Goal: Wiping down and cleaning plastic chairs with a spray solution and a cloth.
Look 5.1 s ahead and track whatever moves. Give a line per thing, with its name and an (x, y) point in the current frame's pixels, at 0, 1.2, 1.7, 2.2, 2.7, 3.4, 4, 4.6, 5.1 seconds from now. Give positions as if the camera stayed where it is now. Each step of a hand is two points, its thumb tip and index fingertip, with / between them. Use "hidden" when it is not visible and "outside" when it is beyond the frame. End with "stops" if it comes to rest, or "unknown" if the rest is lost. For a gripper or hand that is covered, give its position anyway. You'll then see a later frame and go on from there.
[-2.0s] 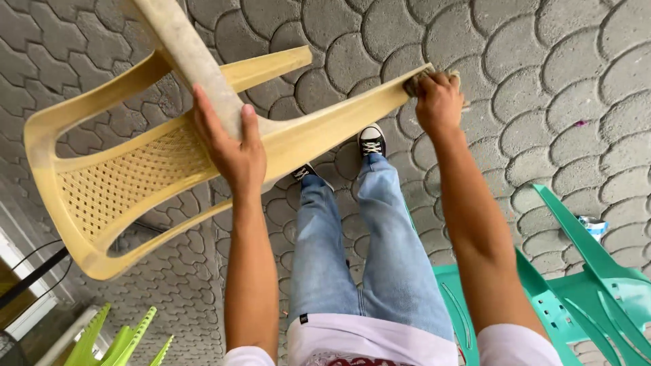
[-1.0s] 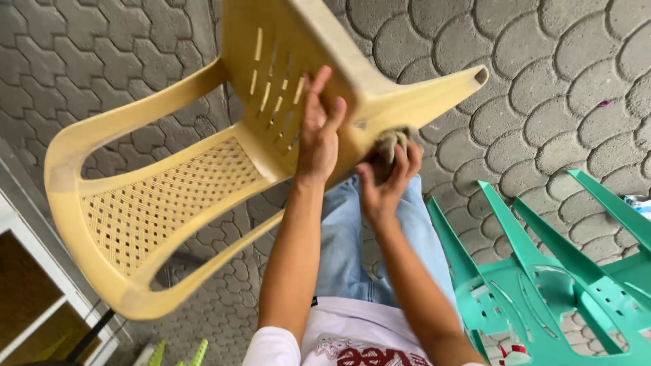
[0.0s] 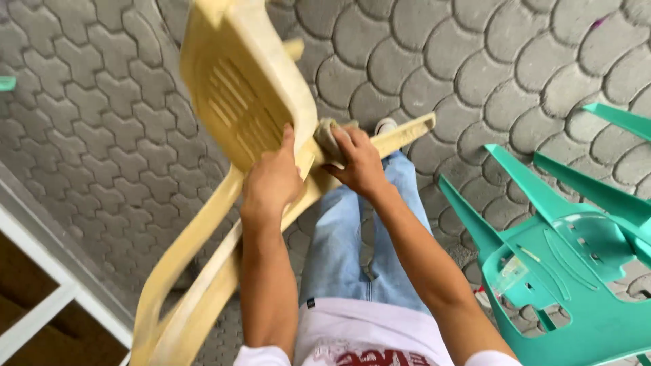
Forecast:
beige plastic chair with woven back: (249, 178) (253, 111) (201, 100) (182, 94) (190, 129) outside (166, 215) outside outside
dirty gray-yellow cloth: (332, 137) (332, 81) (385, 88) (394, 113) (341, 58) (120, 263) (440, 258) (36, 56) hidden
left hand: (291, 165)/(287, 123) (310, 46)/(303, 69) (218, 48)/(232, 66) (205, 52)/(218, 66) (275, 205)/(229, 174) outside unknown
right hand: (318, 167)/(328, 123) (324, 117)/(317, 101) (380, 96)/(376, 90) (392, 121)/(387, 113) (331, 64)/(321, 53) (150, 287)/(89, 254) (362, 316)/(426, 229) (167, 186)/outside unknown

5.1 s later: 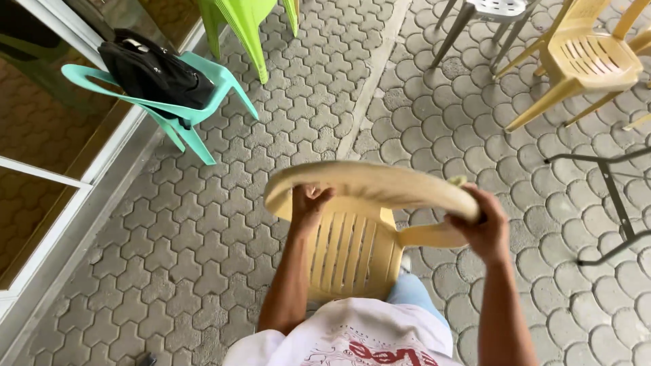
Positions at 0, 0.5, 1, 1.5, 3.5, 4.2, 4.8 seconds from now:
beige plastic chair with woven back: (356, 219) (354, 94) outside outside hidden outside outside
dirty gray-yellow cloth: (460, 185) (507, 66) outside outside hidden outside outside
left hand: (340, 180)/(317, 181) outside/(351, 1) outside outside unknown
right hand: (443, 219)/(462, 187) (525, 47)/(524, 35) outside outside unknown

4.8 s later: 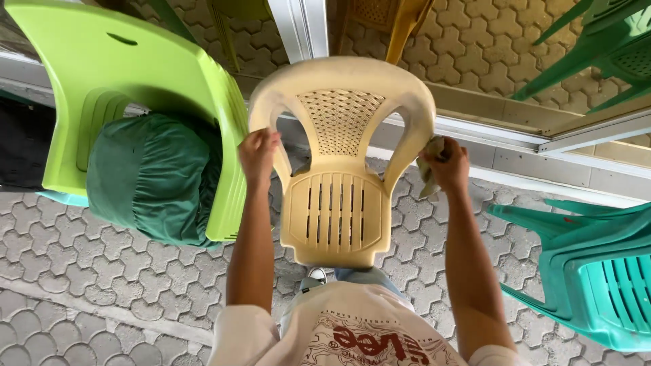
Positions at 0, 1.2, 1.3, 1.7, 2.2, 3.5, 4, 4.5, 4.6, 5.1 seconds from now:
beige plastic chair with woven back: (339, 163) (355, 159) (356, 166) (364, 149) (364, 149) hidden hidden hidden hidden hidden
dirty gray-yellow cloth: (431, 165) (435, 178) (423, 187) (323, 201) (166, 348) outside outside outside outside outside
left hand: (271, 125)/(270, 126) (282, 97)/(282, 97) (285, 99)/(283, 99) (317, 212)/(307, 175) outside outside outside outside outside outside
right hand: (418, 155)/(440, 140) (427, 152)/(458, 147) (422, 161)/(453, 160) (336, 221)/(342, 171) (193, 320)/(186, 306) outside outside outside outside outside

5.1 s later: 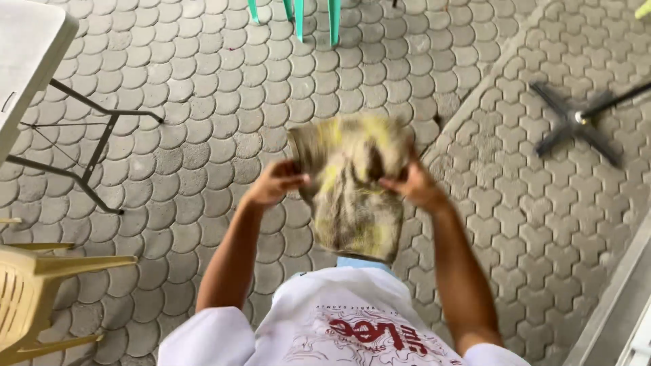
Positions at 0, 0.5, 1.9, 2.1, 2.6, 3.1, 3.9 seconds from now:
dirty gray-yellow cloth: (353, 183) (386, 61) outside outside outside outside outside
left hand: (310, 180)/(311, 161) (353, 61)/(340, 33) outside outside outside outside outside
right hand: (382, 183)/(401, 123) (432, 71)/(432, 55) outside outside outside outside outside

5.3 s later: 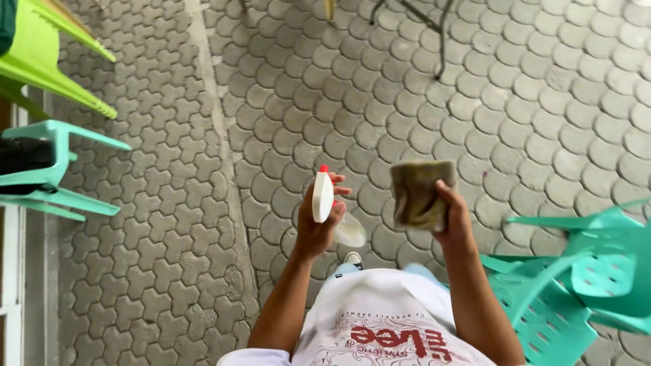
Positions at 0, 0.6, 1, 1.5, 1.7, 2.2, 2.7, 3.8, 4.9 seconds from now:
dirty gray-yellow cloth: (422, 195) outside outside outside outside outside outside outside outside
clear spray bottle with red and white nozzle: (334, 211) (271, 48) outside outside outside outside outside hidden outside
left hand: (346, 206)/(337, 178) (277, 5)/(271, 8) outside outside outside outside outside unknown
right hand: (441, 186)/(434, 184) outside outside outside outside outside outside outside outside

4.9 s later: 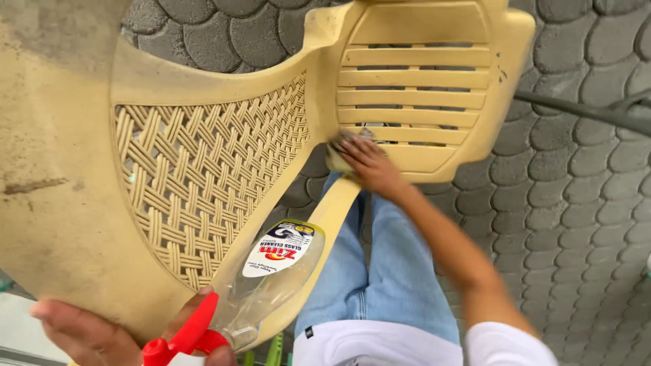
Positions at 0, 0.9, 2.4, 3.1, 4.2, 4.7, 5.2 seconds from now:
dirty gray-yellow cloth: (348, 150) (221, 229) (313, 18) (325, 88) (368, 184) (410, 170) (468, 165)
clear spray bottle with red and white nozzle: (252, 287) outside outside outside outside outside (289, 328)
left hand: (162, 317)/(195, 300) outside/(136, 332) outside outside outside outside/(217, 364) outside/(242, 364)
right hand: (351, 169)/(345, 153) (247, 239)/(210, 233) (319, 40)/(291, 27) (330, 105)/(323, 80) (383, 192)/(368, 182) (424, 180)/(411, 175) (456, 177)/(448, 168)

